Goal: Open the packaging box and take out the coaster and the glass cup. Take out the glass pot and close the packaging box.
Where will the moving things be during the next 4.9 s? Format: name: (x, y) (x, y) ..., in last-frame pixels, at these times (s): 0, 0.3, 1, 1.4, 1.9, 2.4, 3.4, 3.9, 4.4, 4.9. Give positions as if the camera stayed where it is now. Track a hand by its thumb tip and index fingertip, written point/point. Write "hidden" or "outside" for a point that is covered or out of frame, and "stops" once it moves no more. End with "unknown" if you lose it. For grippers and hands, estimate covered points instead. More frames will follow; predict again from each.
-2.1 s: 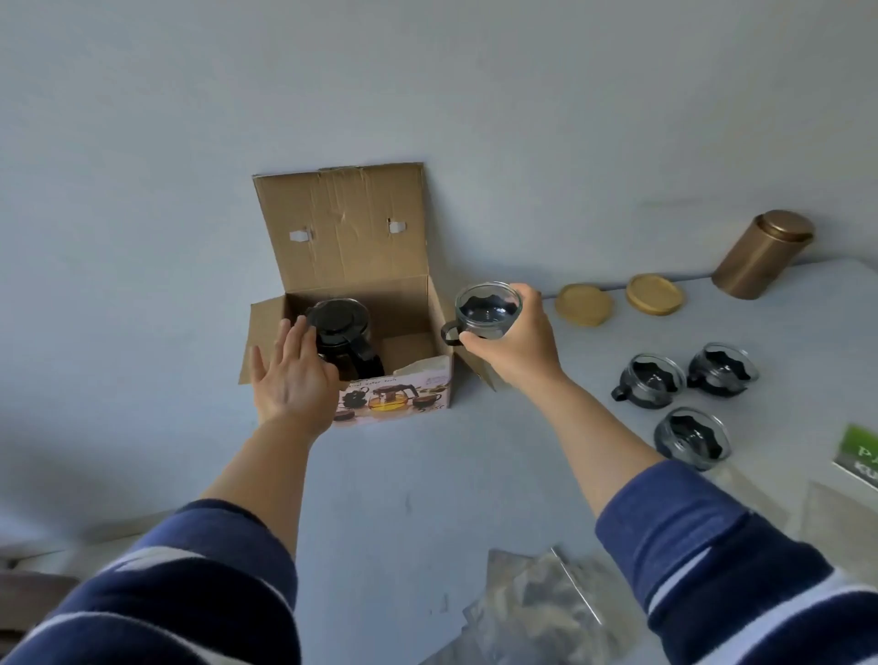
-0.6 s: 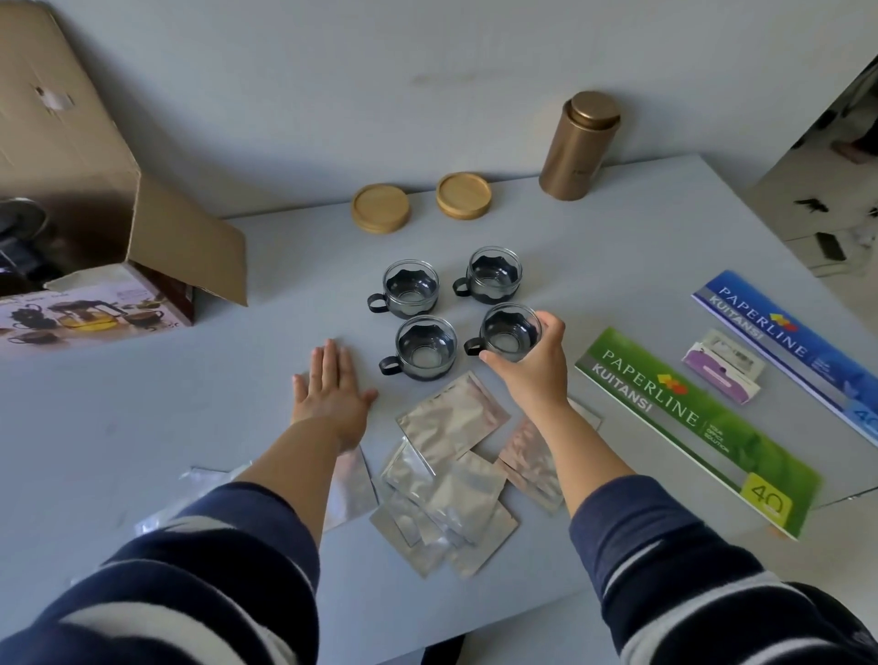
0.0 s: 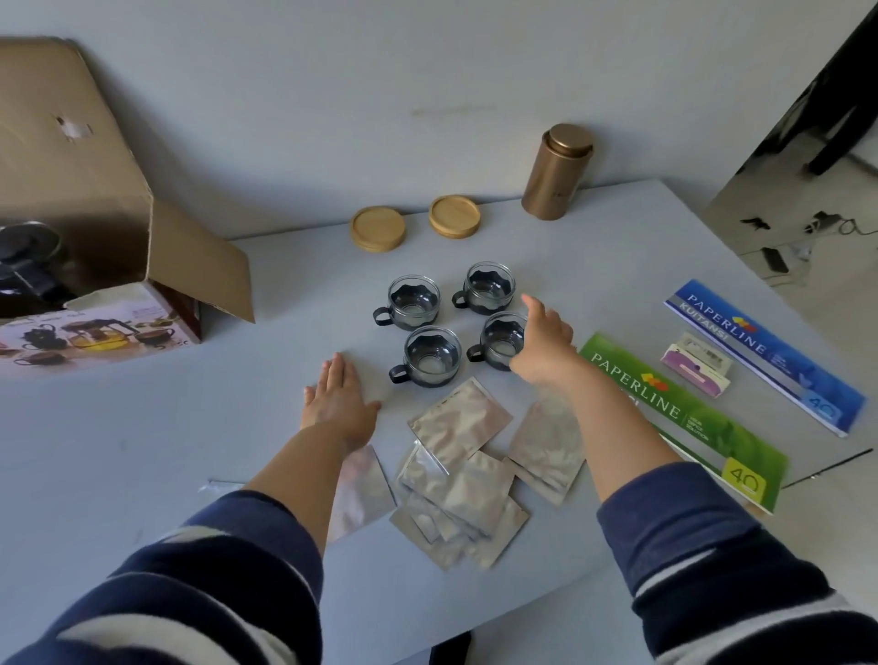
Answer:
glass teapot with black lid: (30, 263) (30, 263) (20, 268) (59, 263) (74, 157) (268, 200) (281, 216) stops
red printed cardboard box: (93, 281) (93, 281) (93, 281) (93, 281) (93, 281) (93, 281) (93, 281) (81, 288) (31, 282) (49, 295)
left hand: (373, 397)/(343, 355) (267, 355)/(252, 306) outside (8, 307)/outside (10, 307)/outside (13, 306)/outside (12, 302)/outside outside outside outside
right hand: (517, 356)/(525, 294) (369, 322)/(381, 269) (12, 288)/(49, 298) (50, 281)/(85, 280) (69, 144)/(74, 175) (255, 204)/(279, 212) (266, 231)/(285, 210) (208, 289)/(213, 291) (136, 262)/(168, 263) (57, 245)/(56, 217)

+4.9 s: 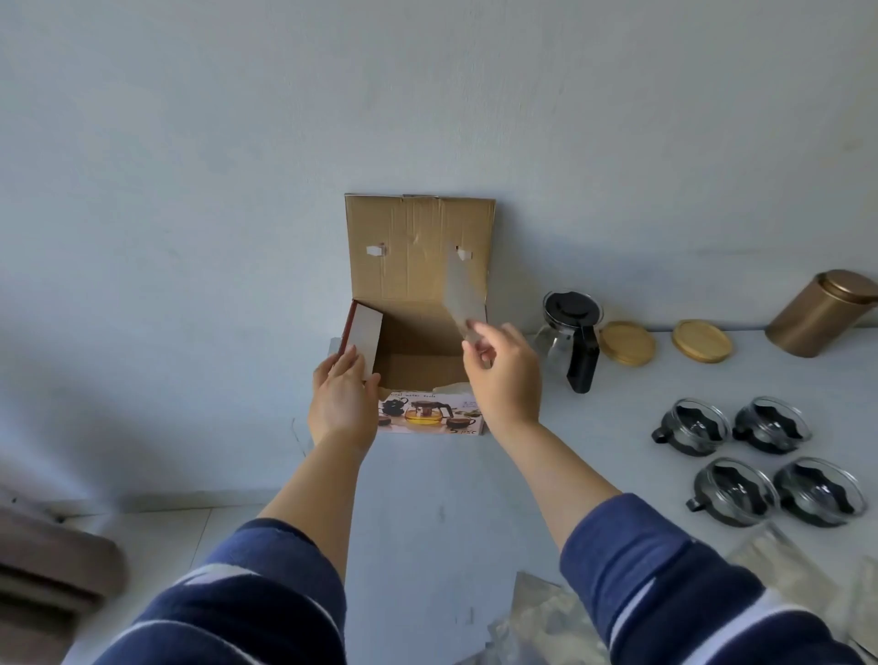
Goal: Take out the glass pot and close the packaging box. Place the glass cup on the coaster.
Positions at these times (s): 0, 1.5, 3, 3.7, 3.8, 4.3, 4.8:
red printed cardboard box: (417, 370) (415, 351) (411, 339) stops
round wooden coaster: (627, 341) (627, 341) (627, 341) (627, 341) (627, 341) (629, 341) (651, 350)
left hand: (370, 367)/(356, 349) (356, 353)/(326, 328) (456, 368)/(468, 335) (627, 450)/(608, 423) stops
right hand: (470, 340)/(470, 318) (493, 343)/(479, 309) (574, 354)/(555, 339) (686, 370)/(671, 363) (670, 369)/(661, 364) (648, 341)/(644, 356) (667, 348)/(661, 354)

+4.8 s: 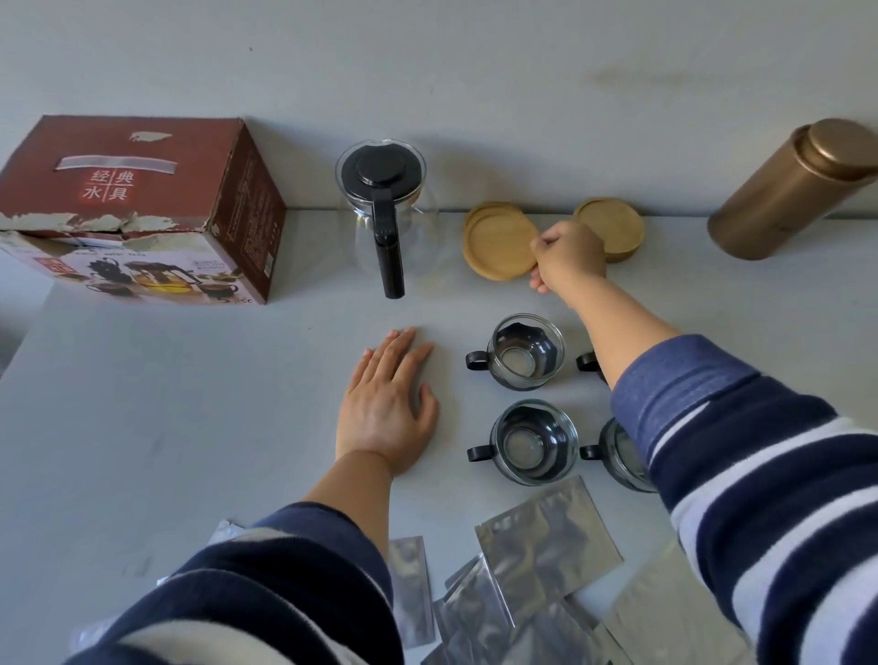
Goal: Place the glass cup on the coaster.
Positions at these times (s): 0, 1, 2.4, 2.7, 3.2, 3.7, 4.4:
glass cup with black handle: (534, 441) (534, 441) (568, 310) (538, 206) (502, 214) stops
round wooden coaster: (501, 243) (501, 304) stops
right hand: (540, 241)/(535, 248) (544, 256)/(544, 252) (518, 342)/(593, 279) (497, 231)/(561, 186) (470, 231)/(526, 194) (487, 215)/(568, 163) (484, 381)/(574, 350)

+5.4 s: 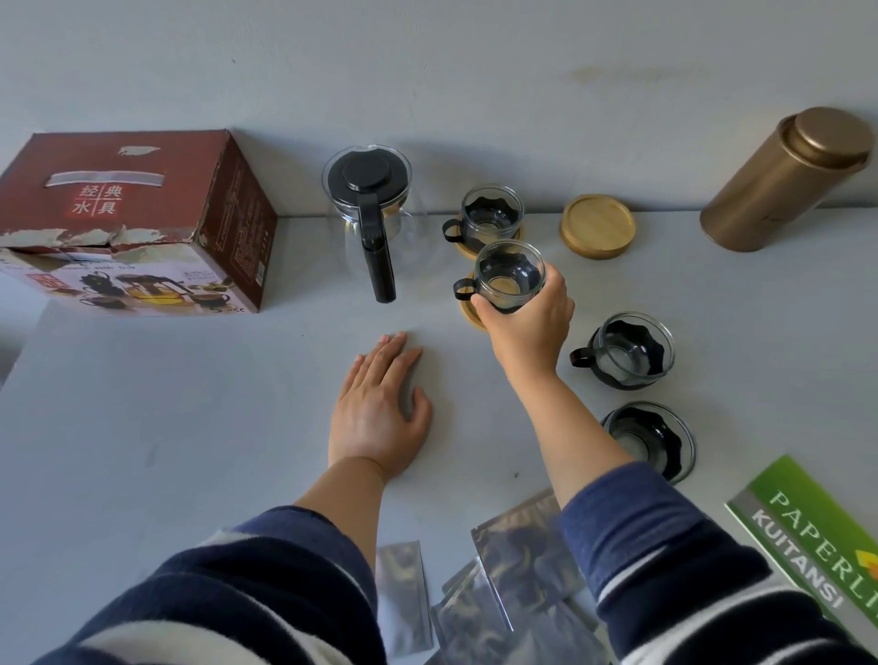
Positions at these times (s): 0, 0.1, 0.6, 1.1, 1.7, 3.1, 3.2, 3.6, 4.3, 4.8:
glass cup with black handle: (650, 441) (650, 441) (650, 441) (650, 441) (650, 441) (650, 441) (650, 441) (650, 441) (643, 443) (673, 251)
round wooden coaster: (597, 224) (597, 224) (597, 224) (597, 224) (598, 224) (623, 293) (625, 293) (708, 302) stops
left hand: (418, 388)/(414, 348) (418, 387)/(414, 349) (420, 389)/(416, 350) (469, 379)/(472, 358) (534, 395)/(521, 354) stops
right hand: (476, 294)/(538, 265) (474, 297)/(535, 268) (488, 309)/(586, 257) (635, 258)/(643, 235) (628, 228)/(622, 238) (644, 292)/(636, 291) (637, 291)/(643, 290) (688, 370)/(695, 351) (615, 479)/(660, 417) (649, 283)/(663, 237)

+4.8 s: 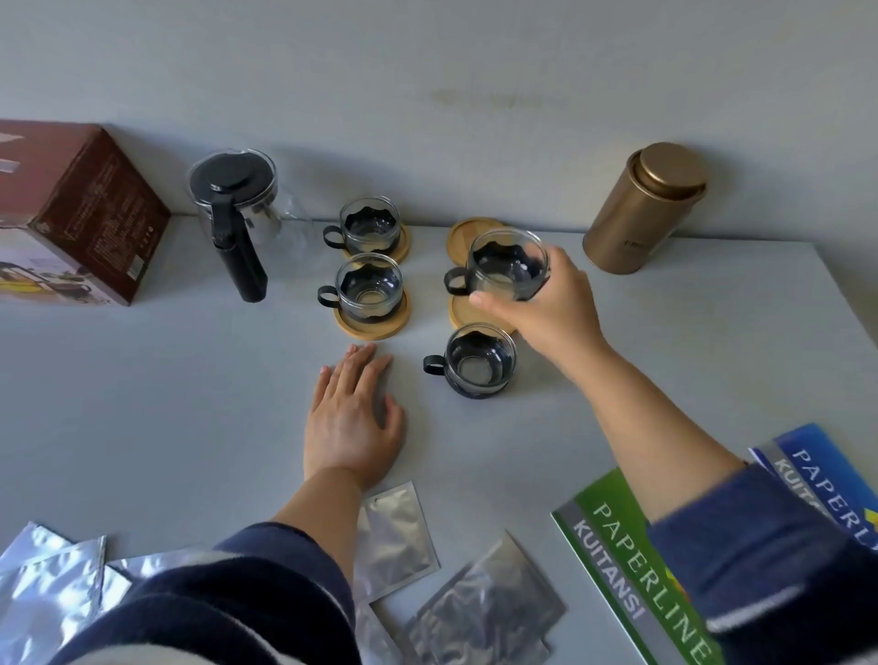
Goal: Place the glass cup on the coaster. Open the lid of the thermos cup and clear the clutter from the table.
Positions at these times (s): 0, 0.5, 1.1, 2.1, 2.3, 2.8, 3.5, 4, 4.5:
glass cup with black handle: (506, 267) (484, 230) stops
glass cup with black handle: (479, 361) (479, 361) (479, 361) (486, 369) (496, 345) (498, 296) stops
round bronze canister lid: (671, 167) (671, 167) (671, 167) (671, 167) (671, 167) (671, 167) (671, 167) (671, 167) (651, 172)
left hand: (391, 396)/(384, 356) (390, 400)/(385, 360) (392, 399)/(386, 361) (392, 400)/(386, 361) (392, 399)/(385, 361) (392, 400)/(386, 362) (394, 399)/(389, 361) (450, 358)/(426, 317) (651, 243)/(600, 193)
right hand: (470, 295)/(511, 255) (458, 247)/(497, 220) (472, 251)/(536, 209) (450, 389)/(515, 365) (464, 365)/(525, 339) (470, 315)/(522, 287) (467, 343)/(540, 296) (597, 325)/(613, 286) (654, 160)/(648, 130)

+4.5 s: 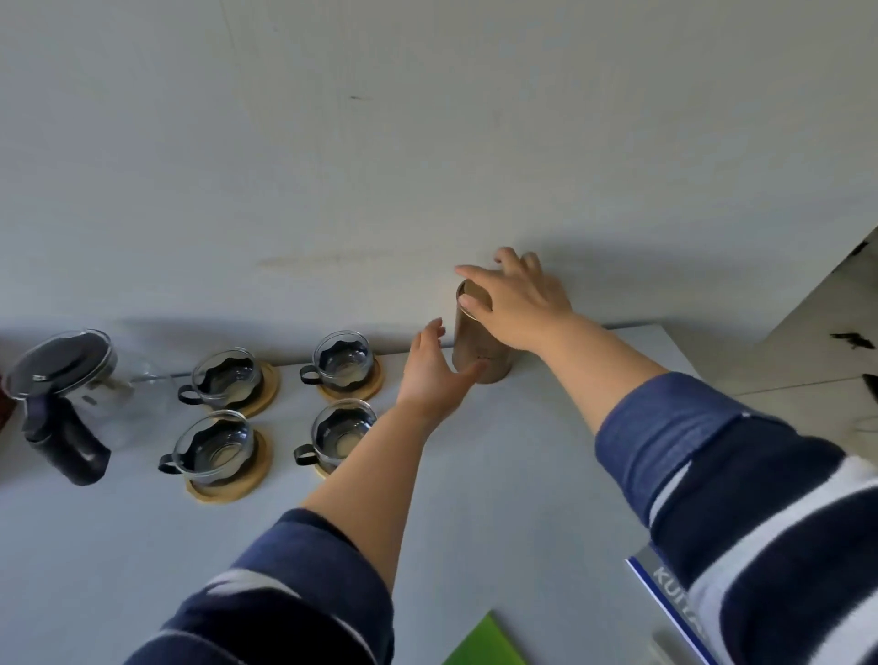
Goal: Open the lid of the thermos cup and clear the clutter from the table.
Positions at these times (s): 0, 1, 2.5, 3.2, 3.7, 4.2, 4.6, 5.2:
round bronze canister lid: (475, 295) (485, 287) (494, 457) stops
left hand: (486, 359)/(438, 316) (504, 347)/(471, 300) outside outside outside outside outside outside
right hand: (465, 289)/(461, 262) (472, 267)/(462, 250) outside outside outside outside outside outside

